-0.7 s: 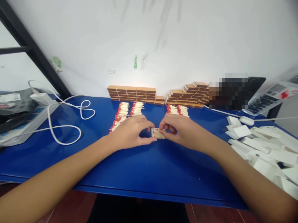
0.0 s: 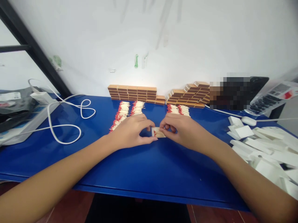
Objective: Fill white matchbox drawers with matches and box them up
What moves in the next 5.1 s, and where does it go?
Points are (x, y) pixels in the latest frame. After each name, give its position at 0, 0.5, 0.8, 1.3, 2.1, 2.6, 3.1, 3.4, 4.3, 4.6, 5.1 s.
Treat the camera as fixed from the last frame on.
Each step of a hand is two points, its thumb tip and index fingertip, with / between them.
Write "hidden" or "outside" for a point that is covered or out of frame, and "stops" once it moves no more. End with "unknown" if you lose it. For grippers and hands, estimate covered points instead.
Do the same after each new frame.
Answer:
small bunch of red-tipped matches: hidden hidden (173, 126) (173, 126) (169, 125) (158, 132) (157, 132) hidden hidden hidden hidden
small bunch of red-tipped matches: hidden hidden hidden hidden hidden hidden hidden (173, 125) (160, 132) (158, 133) hidden
right hand: (163, 129)/(163, 131) (167, 127)/(165, 130) (178, 124)/(180, 126) (172, 127)/(178, 130) (166, 126)/(170, 127) (159, 132)/(161, 135) (165, 125)/(166, 128) (174, 126)/(177, 128) (164, 129)/(165, 130) (166, 127)/(167, 129) (174, 126)/(178, 129)

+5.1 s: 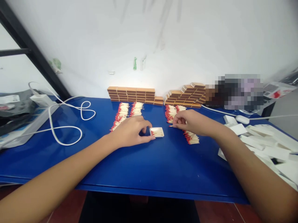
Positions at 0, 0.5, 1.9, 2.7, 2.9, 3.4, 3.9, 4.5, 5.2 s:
small bunch of red-tipped matches: (173, 126) (156, 132) (156, 132) hidden hidden hidden hidden hidden hidden
small bunch of red-tipped matches: hidden hidden (170, 126) (173, 124) (171, 124) (170, 126) (156, 130) (155, 131) hidden
right hand: (172, 126)/(176, 128) (158, 130)/(159, 133) (171, 127)/(176, 129) (170, 121)/(176, 125) (172, 126)/(177, 128) (171, 125)/(176, 128) (160, 126)/(160, 129) (173, 123)/(174, 125) (172, 123)/(174, 125)

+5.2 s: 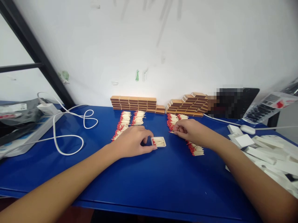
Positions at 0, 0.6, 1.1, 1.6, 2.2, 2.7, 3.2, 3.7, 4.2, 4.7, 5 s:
small bunch of red-tipped matches: (174, 133) (172, 134) (171, 134) (158, 141) (158, 140) (159, 140) hidden hidden hidden hidden hidden
right hand: (176, 132)/(178, 134) (173, 134)/(178, 137) (173, 134)/(177, 137) (162, 140)/(163, 143) (163, 140)/(164, 144) (179, 131)/(181, 134) (176, 133)/(180, 136) (177, 133)/(179, 137) (174, 137)/(177, 138) (178, 136)/(183, 138) (178, 134)/(181, 137)

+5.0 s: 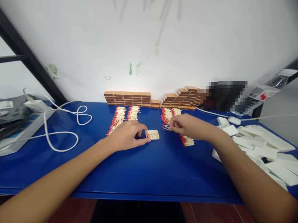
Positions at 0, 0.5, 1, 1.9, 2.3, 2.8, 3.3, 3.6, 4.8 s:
small bunch of red-tipped matches: (167, 128) (166, 128) (153, 134) (152, 134) (152, 136) hidden hidden hidden hidden
small bunch of red-tipped matches: hidden hidden hidden hidden (167, 127) (163, 125) (154, 136) hidden hidden
small bunch of red-tipped matches: hidden hidden hidden hidden hidden hidden hidden (176, 118) (153, 134)
left hand: (149, 140)/(147, 133) (149, 141)/(146, 134) (149, 141)/(146, 135) (148, 141)/(145, 136) (150, 139)/(149, 128) (150, 140)/(146, 134) stops
right hand: (170, 128)/(173, 131) (169, 131)/(171, 133) (157, 133)/(158, 136) (155, 134)/(155, 137) (170, 124)/(174, 126) (164, 126)/(167, 129) (159, 126)/(159, 128) (175, 117)/(178, 120) (157, 133)/(158, 133)

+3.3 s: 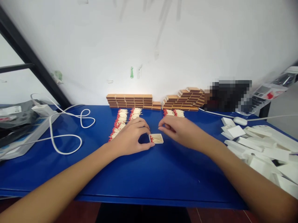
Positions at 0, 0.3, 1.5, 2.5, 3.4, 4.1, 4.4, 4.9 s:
small bunch of red-tipped matches: hidden (179, 120) (156, 137) (156, 138) hidden hidden hidden hidden
small bunch of red-tipped matches: hidden hidden hidden (171, 133) (165, 132) (156, 138) hidden hidden
right hand: (162, 129)/(162, 130) (178, 119)/(181, 122) (160, 136)/(161, 136) (171, 127)/(172, 130) (164, 134)/(169, 136) (162, 132)/(163, 134) (175, 126)/(175, 128) (170, 131)/(172, 132)

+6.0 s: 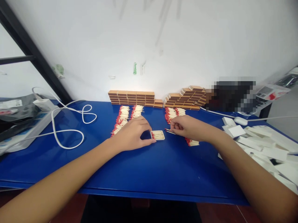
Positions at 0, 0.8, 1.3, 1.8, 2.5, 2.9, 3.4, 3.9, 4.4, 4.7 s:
small bunch of red-tipped matches: (169, 131) (170, 132) (158, 134) (158, 135) hidden hidden hidden hidden hidden hidden
small bunch of red-tipped matches: hidden hidden hidden (171, 131) (172, 127) (163, 130) (158, 135) hidden hidden hidden
right hand: (171, 132)/(175, 133) (172, 135)/(176, 136) (163, 136)/(164, 138) (171, 128)/(174, 129) (175, 126)/(175, 129) (164, 130)/(167, 133) (165, 126)/(166, 128) (174, 124)/(174, 126) (173, 126)/(175, 127) (171, 126)/(173, 127)

